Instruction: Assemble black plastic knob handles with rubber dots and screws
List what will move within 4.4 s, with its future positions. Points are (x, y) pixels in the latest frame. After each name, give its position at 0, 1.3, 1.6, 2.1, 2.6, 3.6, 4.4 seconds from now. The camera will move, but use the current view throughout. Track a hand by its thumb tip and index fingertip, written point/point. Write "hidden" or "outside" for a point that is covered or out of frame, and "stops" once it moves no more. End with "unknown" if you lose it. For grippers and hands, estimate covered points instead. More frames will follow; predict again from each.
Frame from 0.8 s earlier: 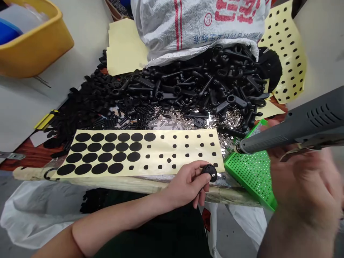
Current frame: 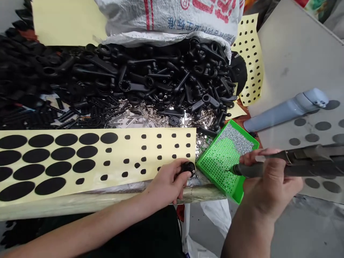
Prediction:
gray electric screwdriver: (296, 165) (279, 176) (280, 177) (262, 179) (243, 172) (219, 164) (336, 227)
right hand: (270, 156)/(263, 160) (273, 195)/(246, 171) (285, 206)/(250, 173) (309, 189)/(266, 178) (279, 187)/(245, 170) (227, 169)/(214, 160) (318, 228)/(280, 197)

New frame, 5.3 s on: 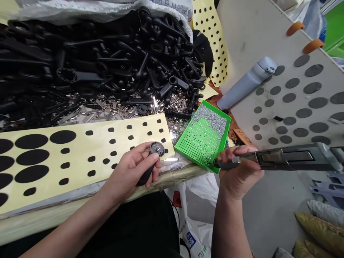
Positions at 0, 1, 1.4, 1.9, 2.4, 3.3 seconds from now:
gray electric screwdriver: (277, 159) (273, 165) (269, 164) (249, 171) (194, 147) (163, 133)
left hand: (164, 154)/(160, 153) (160, 154)/(160, 151) (161, 154)/(161, 152) (160, 152)/(161, 150) (158, 153)/(159, 152) (155, 155)/(157, 149)
right hand: (254, 165)/(239, 155) (262, 171)/(242, 158) (257, 170)/(239, 157) (299, 186)/(253, 164) (188, 145)/(193, 140) (143, 130)/(163, 134)

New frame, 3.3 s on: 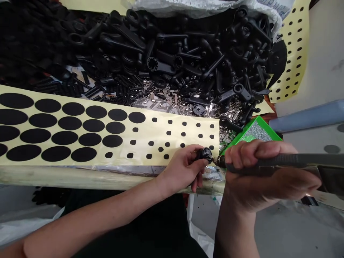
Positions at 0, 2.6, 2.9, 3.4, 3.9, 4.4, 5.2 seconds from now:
black plastic crank handle: (203, 156) (109, 168) (153, 178) (152, 175) (151, 177) (153, 184) (73, 191)
gray electric screwdriver: (288, 164) hidden (216, 140) stops
left hand: (210, 161)/(209, 155) (137, 188)/(140, 152) (156, 190)/(171, 167) (156, 190)/(170, 169) (160, 193)/(164, 157) (159, 205)/(164, 176) (41, 210)/(87, 172)
right hand: (324, 172)/(265, 158) (105, 190)/(120, 159) (155, 177)/(151, 166) (157, 178)/(148, 165) (162, 195)/(166, 160) (165, 190)/(165, 176) (107, 146)/(118, 144)

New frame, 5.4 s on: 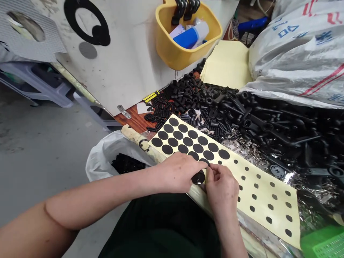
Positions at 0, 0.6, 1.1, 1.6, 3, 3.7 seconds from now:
black plastic crank handle: (198, 177) (197, 173) (199, 170) (219, 174) (235, 185) (235, 185)
black adhesive rubber ring: (204, 162) (203, 162) (222, 171) (253, 185) (241, 184) (240, 184)
left hand: (188, 176)/(205, 171) (188, 173)/(203, 170) (191, 169)/(208, 170) (228, 188)/(232, 170) (240, 193)/(242, 184) (237, 192)/(240, 181)
right hand: (210, 168)/(209, 169) (208, 168)/(207, 170) (208, 172)/(206, 173) (256, 197)/(263, 196) (250, 191)/(262, 187) (249, 191)/(262, 187)

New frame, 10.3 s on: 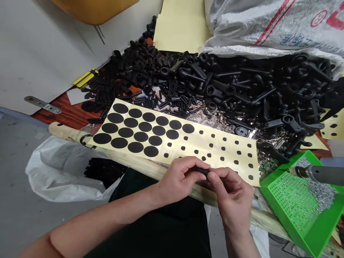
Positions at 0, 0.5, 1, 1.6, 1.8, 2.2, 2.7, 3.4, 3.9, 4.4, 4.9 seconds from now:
small black ribbed insert: (207, 173) (207, 174) (205, 172) (205, 170) (206, 169) (206, 170) (207, 167) (206, 167) (201, 160) (173, 149) (171, 148)
black plastic knob sleeve: (199, 171) (199, 172) (198, 171) (198, 169) (199, 167) (199, 169) (199, 165) (199, 166) (193, 160) (167, 148) (165, 147)
left hand: (202, 175)/(211, 171) (202, 176)/(209, 173) (202, 177)/(208, 172) (201, 173)/(207, 169) (203, 172)/(207, 166) (203, 173)/(208, 168) (205, 172)/(207, 165) (206, 174)/(208, 165) (193, 164)/(198, 160) (166, 147)/(175, 145) (164, 146)/(173, 144)
right hand: (210, 174)/(209, 177) (210, 175)/(210, 178) (210, 176)/(208, 178) (206, 172)/(207, 174) (208, 173)/(209, 171) (207, 173)/(210, 175) (210, 171)/(208, 168) (213, 171)/(210, 171) (216, 167)/(212, 166) (225, 127)/(228, 126) (227, 129)/(230, 130)

